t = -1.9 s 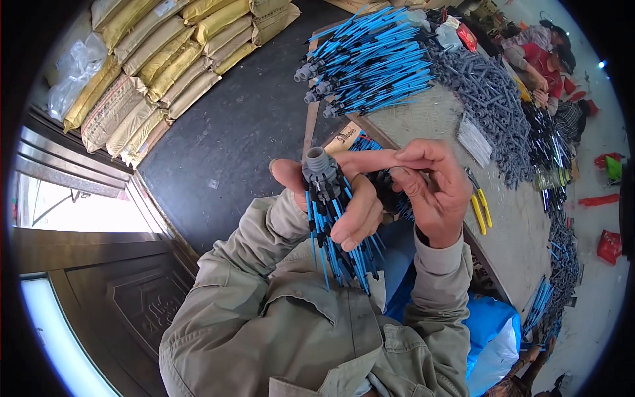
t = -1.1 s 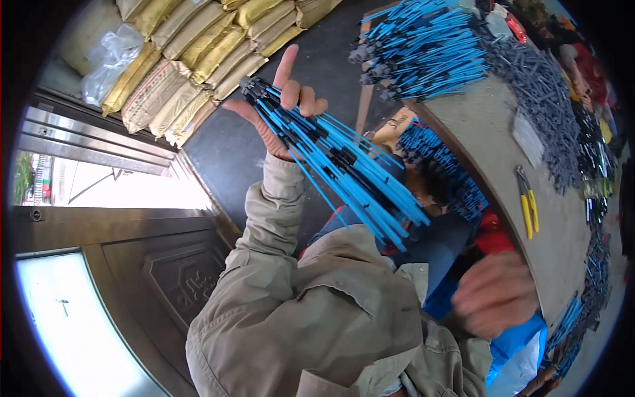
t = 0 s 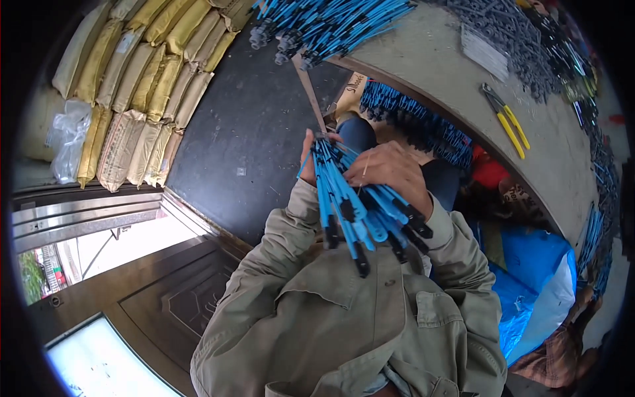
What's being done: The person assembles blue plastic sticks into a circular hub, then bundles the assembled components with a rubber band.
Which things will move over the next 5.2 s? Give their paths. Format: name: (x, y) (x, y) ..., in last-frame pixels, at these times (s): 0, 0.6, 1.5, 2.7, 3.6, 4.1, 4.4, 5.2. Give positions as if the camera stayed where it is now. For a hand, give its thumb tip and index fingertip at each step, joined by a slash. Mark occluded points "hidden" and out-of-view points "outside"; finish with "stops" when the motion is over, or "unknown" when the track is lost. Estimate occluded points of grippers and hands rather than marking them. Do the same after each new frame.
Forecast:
blue stick assembly: (352, 194) (358, 182) (382, 217) (375, 210) (365, 174) (364, 165) (366, 188) (390, 213)
gray plastic hub: hidden hidden hidden hidden hidden hidden (416, 104) (396, 202)
left hand: (307, 131)/(334, 138) (352, 193)/(355, 157) (371, 224)/(377, 179) (363, 230)/(358, 219) (357, 184)/(368, 167) (351, 175)/(361, 161) (350, 192)/(364, 176) (387, 224)/(397, 203)
right hand: (357, 204)/(356, 178) (368, 198)/(361, 166) (388, 211)/(392, 198) (386, 203)/(391, 192) (453, 27)/(453, 26) (468, 1)/outside (432, 100)/(426, 84) (408, 214)/(413, 169)

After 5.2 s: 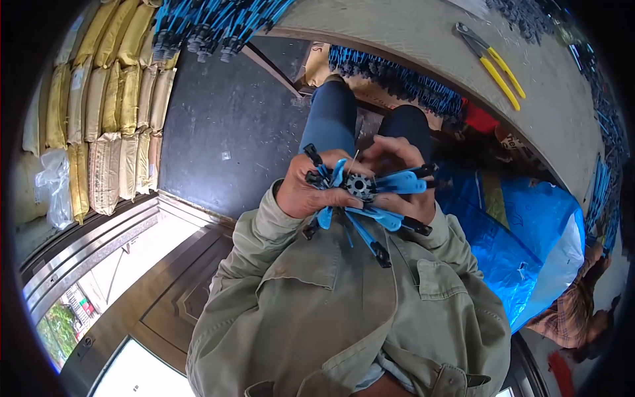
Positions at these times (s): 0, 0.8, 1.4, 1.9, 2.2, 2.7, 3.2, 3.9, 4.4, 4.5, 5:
blue stick assembly: (355, 197) (362, 195) (353, 194) (355, 195) (354, 202) (338, 217) (337, 220) (338, 233) (351, 164) (344, 150) (351, 149)
gray plastic hub: (359, 185) (367, 185) (355, 182) (361, 183) (361, 190) (350, 214) (350, 216) (342, 229) (362, 153) (360, 138) hidden
left hand: (356, 206)/(364, 183) (352, 198)/(352, 177) (348, 197)/(353, 172) (351, 197)/(359, 170) (346, 206)/(354, 178) (312, 190)/(333, 183) (318, 219)/(328, 213) (322, 228)/(324, 213) (276, 97)/(280, 91) (267, 171)/(260, 143) (342, 169)/(343, 141)
right hand: (375, 197)/(376, 142) (374, 180)/(374, 178) (361, 208)/(367, 161) (356, 208)/(375, 157) (358, 213)/(367, 172) (356, 238)/(354, 201) (358, 238)/(355, 204) (351, 249)/(347, 216) (358, 173)/(366, 145) (350, 158)/(364, 134) (346, 163)/(363, 144)

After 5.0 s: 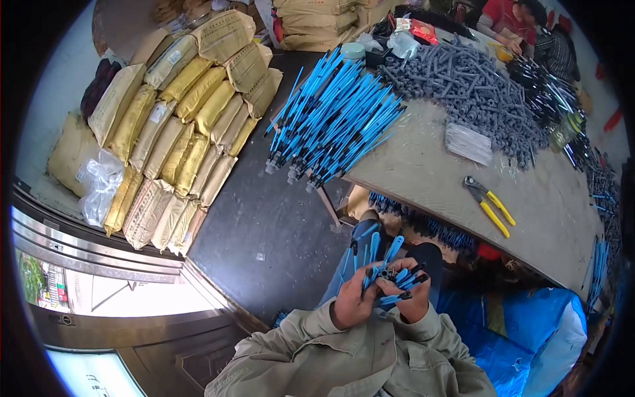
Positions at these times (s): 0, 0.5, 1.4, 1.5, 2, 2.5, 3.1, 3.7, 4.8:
blue stick assembly: (382, 273) (384, 274) (367, 311) (367, 311) (368, 301) (371, 289) (358, 279) (364, 279) (364, 297)
gray plastic hub: hidden hidden (368, 307) (366, 308) (367, 299) (370, 289) (354, 277) (362, 280) (365, 300)
yellow-handled pliers: (489, 204) (489, 204) (489, 204) (489, 204) (489, 204) (482, 187) (431, 251) (412, 262) (408, 307)
left hand: (373, 287)/(378, 267) (381, 291)/(387, 276) (377, 316)/(380, 298) (377, 317)/(380, 297) (380, 306)/(377, 287) (383, 296)/(381, 282) (372, 293)/(373, 275) (378, 298)/(380, 270) (372, 324)/(386, 289)
right hand: (378, 282)/(391, 270) (383, 289)/(401, 273) (375, 314)/(377, 311) (374, 313)/(378, 312) (381, 302)/(388, 305) (484, 196)/(492, 194) (432, 258)/(430, 252) (409, 259)/(408, 263) (429, 331)/(412, 319)

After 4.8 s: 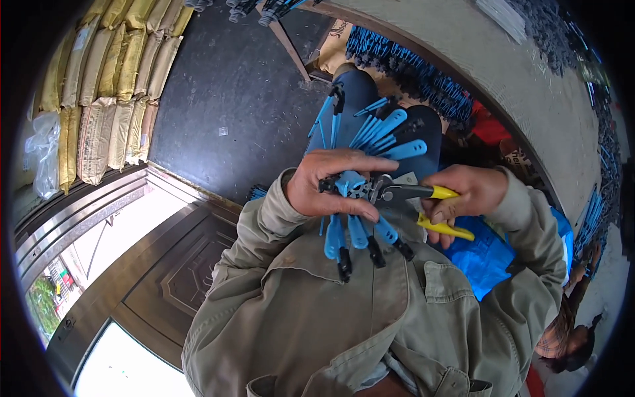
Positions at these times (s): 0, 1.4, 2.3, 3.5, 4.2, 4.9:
blue stick assembly: (357, 184) (349, 175) (355, 178) (464, 22) hidden hidden
gray plastic hub: (359, 188) (346, 175) (351, 178) hidden hidden hidden
yellow-handled pliers: (422, 203) (405, 181) (431, 183) (531, 104) stops
bundle of blue stick assemblies: (248, 8) (248, 8) (248, 8) (248, 8) outside outside
left hand: (370, 224)/(390, 173) (372, 208)/(375, 161) (365, 219)/(372, 175) (456, 58)/outside (205, 9)/outside (305, 29)/(291, 0)
right hand: (446, 240)/(421, 216) (421, 197)/(420, 175) (451, 208)/(453, 184) (393, 109)/(431, 61) outside outside

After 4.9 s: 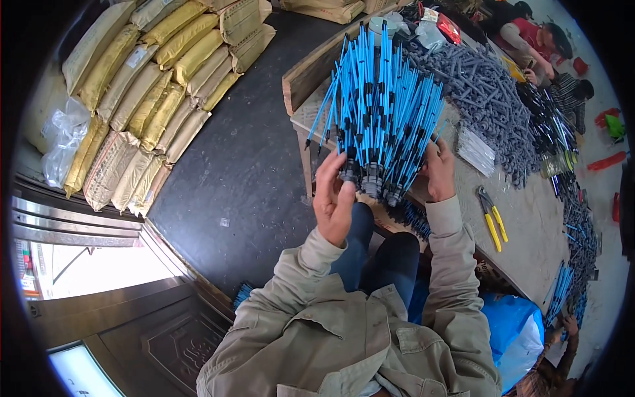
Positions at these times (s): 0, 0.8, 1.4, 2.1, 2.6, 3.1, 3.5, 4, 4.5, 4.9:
red plastic tie strip: hidden hidden hidden hidden hidden hidden hidden (427, 283) (435, 301) (353, 273)
left hand: (344, 182)/(338, 155) (288, 63)/(294, 67) (362, 62)/(349, 60) (443, 232)/(479, 216) (435, 234)/(462, 225) (435, 239)/(470, 222) (439, 232)/(474, 213) (442, 257)/(467, 257) (387, 327)/(390, 328) (214, 279)/(216, 285)
right hand: (429, 139)/(422, 141) (439, 141)/(443, 134) (413, 255)/(417, 247) (456, 221)/(457, 215) (466, 183)/(466, 178) (455, 194)/(456, 190) (422, 241)/(423, 236) (420, 293)/(416, 289) (408, 340)/(395, 335) (425, 266)/(409, 268)

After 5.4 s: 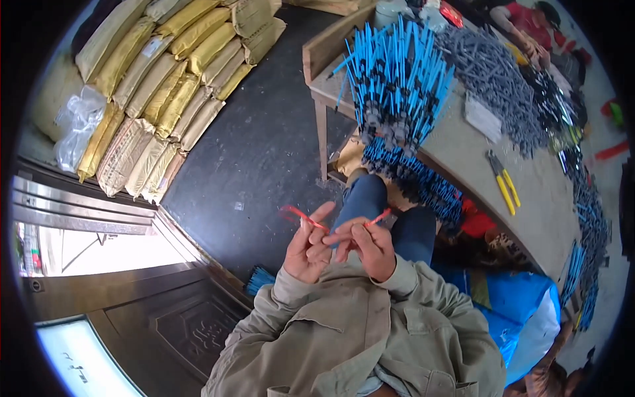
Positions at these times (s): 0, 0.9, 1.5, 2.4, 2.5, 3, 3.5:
bundle of blue stick assemblies: (397, 84) (397, 84) (405, 138) (377, 163) (382, 166) (433, 43) (410, 60)
red plastic tie strip: (337, 228) (387, 76) (389, 150) (358, 216) (359, 224) (417, 79) (517, 130)
left hand: (299, 222)/(324, 211) (343, 68)/(340, 80) (344, 117)/(352, 131) (348, 172)/(353, 161) (352, 171)/(358, 159) (386, 7)/(392, 7) (357, 81)/(377, 77)
right hand: (358, 228)/(341, 233) (449, 111)/(443, 118) (437, 167)/(428, 173) (399, 175)/(391, 172) (400, 174)/(391, 170) (477, 41)/(467, 38) (467, 90)/(451, 93)

